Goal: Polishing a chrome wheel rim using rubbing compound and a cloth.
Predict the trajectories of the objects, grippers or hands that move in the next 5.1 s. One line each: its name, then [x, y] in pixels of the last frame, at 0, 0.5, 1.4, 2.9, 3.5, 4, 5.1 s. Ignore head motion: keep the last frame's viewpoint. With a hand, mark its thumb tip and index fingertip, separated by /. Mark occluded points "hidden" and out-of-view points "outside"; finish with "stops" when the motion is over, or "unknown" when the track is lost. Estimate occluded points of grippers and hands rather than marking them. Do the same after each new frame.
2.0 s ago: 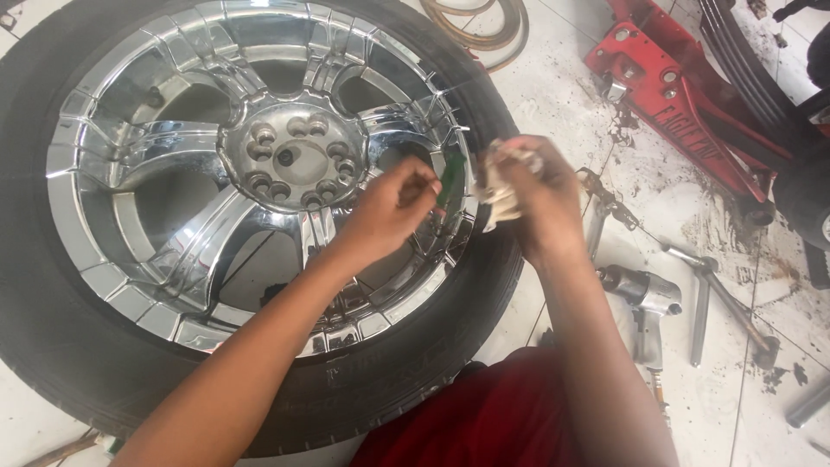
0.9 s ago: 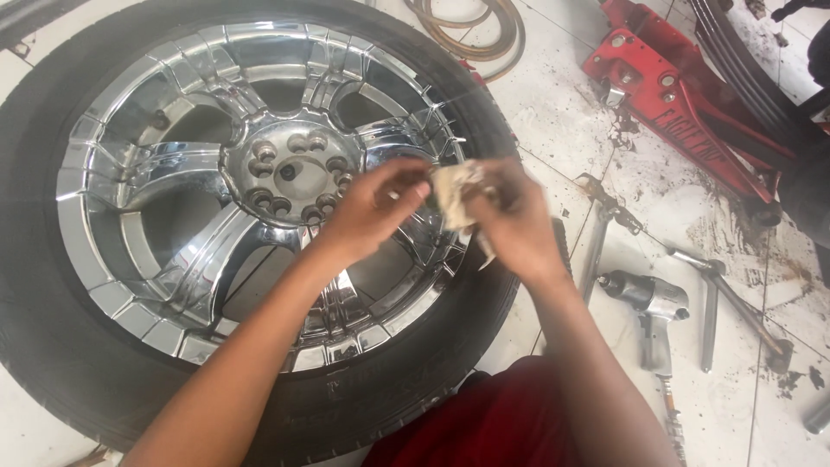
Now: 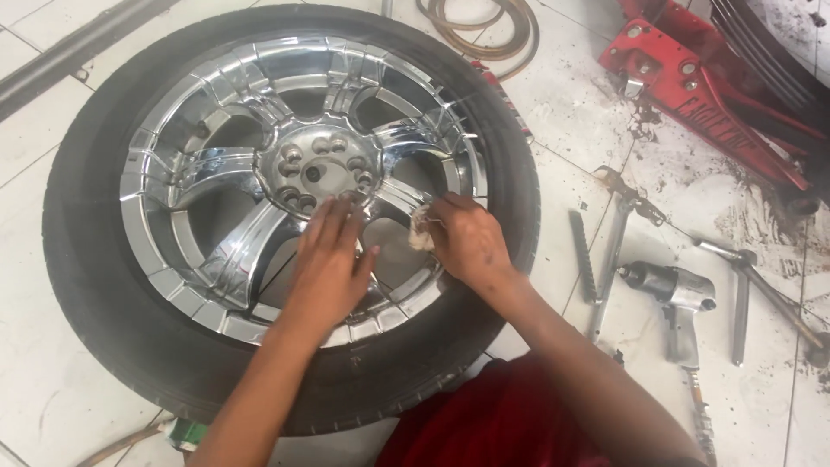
beige polishing cloth: [423, 227] [415, 229] [456, 187] [442, 269] [431, 212] [439, 229] [442, 241]
green tube of rubbing compound: [189, 433] [189, 433] [206, 438] [398, 302] [394, 247] [403, 257] [399, 265]
left hand: [374, 249]/[363, 209] [326, 281]/[312, 244] [186, 404]/[153, 405] [415, 267]/[419, 259] [408, 205]/[416, 199] [416, 220]/[425, 214] [421, 231]/[426, 226]
right hand: [432, 224]/[432, 219] [422, 220]/[423, 210] [463, 179]/[469, 171] [421, 256]/[419, 226] [414, 194]/[412, 174] [425, 211]/[420, 191] [424, 229]/[423, 205]

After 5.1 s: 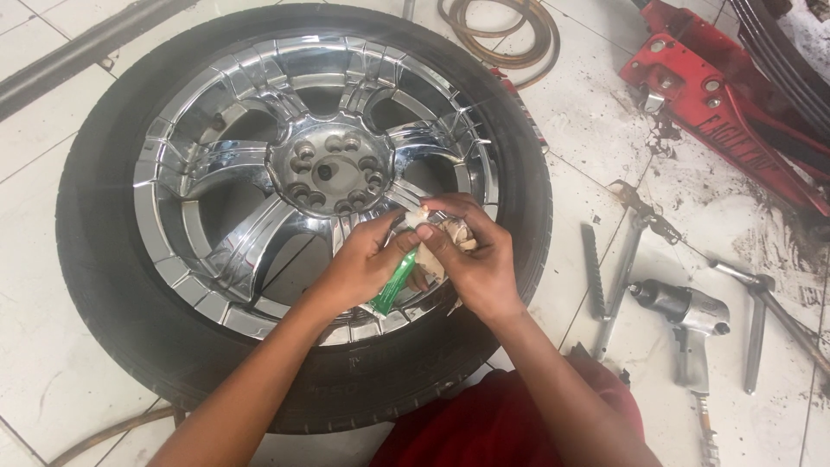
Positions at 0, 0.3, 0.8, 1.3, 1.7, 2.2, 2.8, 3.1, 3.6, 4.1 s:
beige polishing cloth: [441, 246] [442, 246] [464, 223] [429, 219] [429, 205] [432, 211] [432, 212] hidden hidden hidden
green tube of rubbing compound: [397, 269] [398, 268] [354, 217] stops
left hand: [420, 235]/[428, 230] [423, 233]/[432, 231] [353, 179]/[366, 180] stops
right hand: [423, 233]/[423, 209] [423, 233]/[423, 210] [454, 214]/[455, 176] [430, 230]/[419, 190] [424, 244]/[405, 201] [428, 221]/[416, 186] [440, 260]/[424, 208] [418, 249]/[392, 195] [433, 248]/[428, 191] [443, 233]/[435, 195]

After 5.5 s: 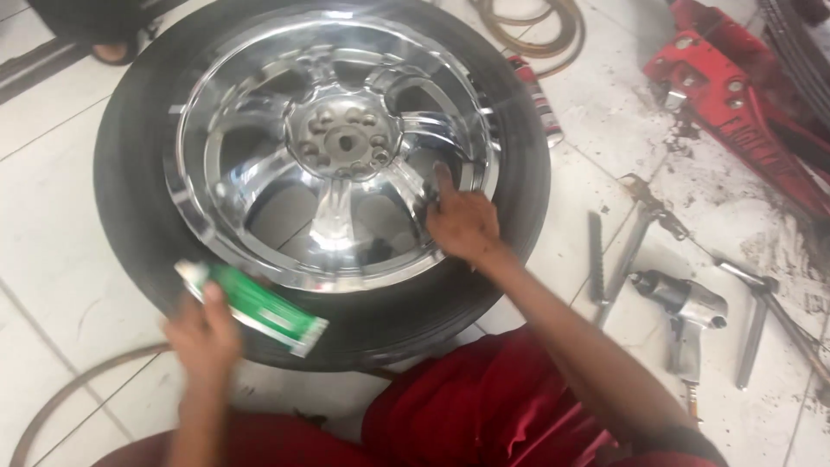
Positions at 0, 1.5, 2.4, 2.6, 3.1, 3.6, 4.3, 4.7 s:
beige polishing cloth: hidden hidden hidden hidden [331, 208] [325, 206] [329, 224] [337, 242]
green tube of rubbing compound: [257, 309] [269, 218] [268, 215] [265, 216] [269, 217] [271, 219] [267, 211] [245, 217]
chrome wheel with black tire: [342, 137] [306, 152] stops
left hand: [212, 287]/[219, 298] [255, 177]/[279, 185] [254, 174]/[279, 179] [249, 176]/[276, 180] [248, 175]/[276, 185] [246, 180]/[275, 179] [245, 181]/[280, 182] [210, 181]/[241, 177]
right hand: [433, 204]/[440, 161] [415, 260]/[355, 210] [403, 265]/[350, 229] [397, 271]/[350, 273] [362, 190]/[362, 166] [362, 227]/[346, 203] [359, 229]/[349, 213] [366, 232]/[363, 218]

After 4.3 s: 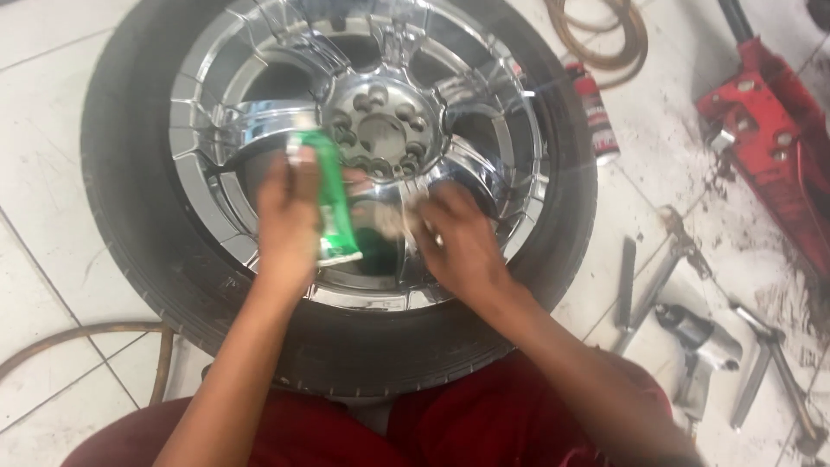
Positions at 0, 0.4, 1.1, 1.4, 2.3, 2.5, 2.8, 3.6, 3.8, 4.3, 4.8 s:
beige polishing cloth: [386, 218] [387, 238] [411, 191] [417, 190] [400, 249] [408, 231] [400, 279] [399, 183] [398, 275] [397, 279] [416, 212]
green tube of rubbing compound: [327, 195] [302, 197] [357, 197] [381, 195] [366, 222] [376, 213] [369, 212] [358, 196] [354, 200] [350, 200] [343, 206]
left hand: [315, 158]/[341, 162] [273, 150]/[301, 149] [349, 154]/[365, 156] [400, 195]/[403, 194] [395, 189]/[395, 173] [407, 201]/[392, 168] [399, 197]/[386, 171] [388, 177]/[378, 154] [379, 170]/[369, 145] [374, 174]/[361, 147] [369, 176]/[358, 151]
right hand: [418, 229]/[412, 210] [420, 232]/[421, 217] [414, 186]/[417, 173] [428, 202]/[431, 182] [427, 235]/[425, 224] [428, 232]/[422, 221] [422, 276]/[417, 263] [409, 195]/[415, 187] [424, 267]/[421, 260] [411, 280]/[412, 246] [428, 227]/[438, 212]

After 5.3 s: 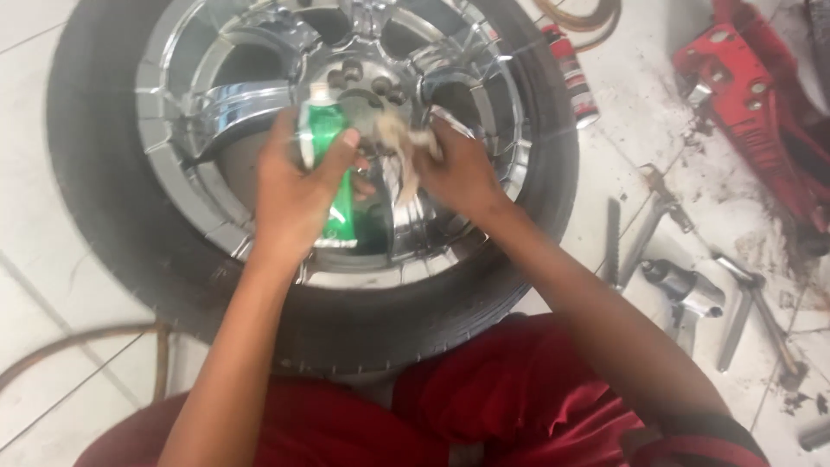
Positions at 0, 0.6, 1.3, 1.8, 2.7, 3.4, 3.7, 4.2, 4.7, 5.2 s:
beige polishing cloth: [405, 147] [412, 241] [415, 208] [409, 239] [418, 208] [420, 227] [428, 224] [421, 220] [409, 177] [403, 161]
green tube of rubbing compound: [329, 169] [347, 156] [348, 153] [347, 162] [345, 159] [345, 159] [346, 160] [344, 160] [338, 158] [331, 155]
left hand: [355, 138]/[336, 109] [373, 130]/[351, 100] [376, 134]/[354, 107] [375, 140]/[358, 118] [370, 138]/[353, 110] [373, 137]/[358, 113] [372, 138]/[357, 113] [371, 138]/[353, 110] [367, 136]/[347, 102] [357, 130]/[334, 98]
right hand: [412, 140]/[422, 122] [423, 251]/[430, 191] [414, 219]/[413, 167] [412, 255]/[418, 167] [411, 217]/[414, 196] [430, 232]/[423, 204] [438, 231]/[422, 216] [427, 232]/[423, 213] [404, 150]/[420, 191] [417, 124]/[436, 119]

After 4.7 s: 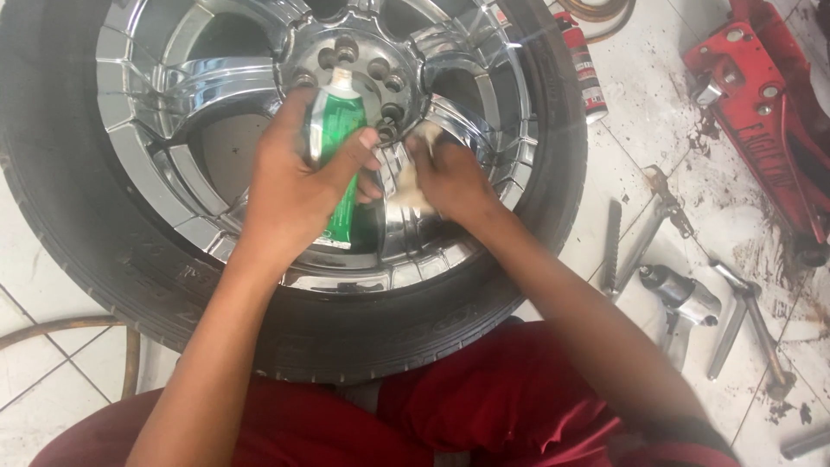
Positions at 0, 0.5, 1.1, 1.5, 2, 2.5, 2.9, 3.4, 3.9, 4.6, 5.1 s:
beige polishing cloth: [414, 175] [409, 162] [396, 220] [392, 194] [405, 220] [402, 213] [409, 229] [409, 212] [406, 206] [420, 186] [452, 166]
green tube of rubbing compound: [338, 161] [330, 157] [331, 154] [322, 158] [340, 146] [345, 144] [348, 141] [357, 143] [337, 119] [386, 165] [376, 150]
left hand: [372, 138]/[349, 97] [361, 131]/[334, 91] [360, 126]/[336, 91] [348, 130]/[328, 98] [363, 145]/[334, 102] [370, 141]/[337, 106] [371, 141]/[339, 108] [371, 145]/[344, 98] [323, 66]/[344, 63] [418, 150]/[413, 134] [413, 120]/[410, 101]
right hand: [409, 146]/[425, 190] [427, 122]/[449, 117] [411, 245]/[404, 205] [393, 225]/[398, 178] [407, 263]/[408, 214] [411, 255]/[408, 204] [429, 264]/[417, 220] [411, 234]/[389, 158] [399, 256]/[391, 145] [404, 220]/[406, 144] [449, 179]/[445, 151]

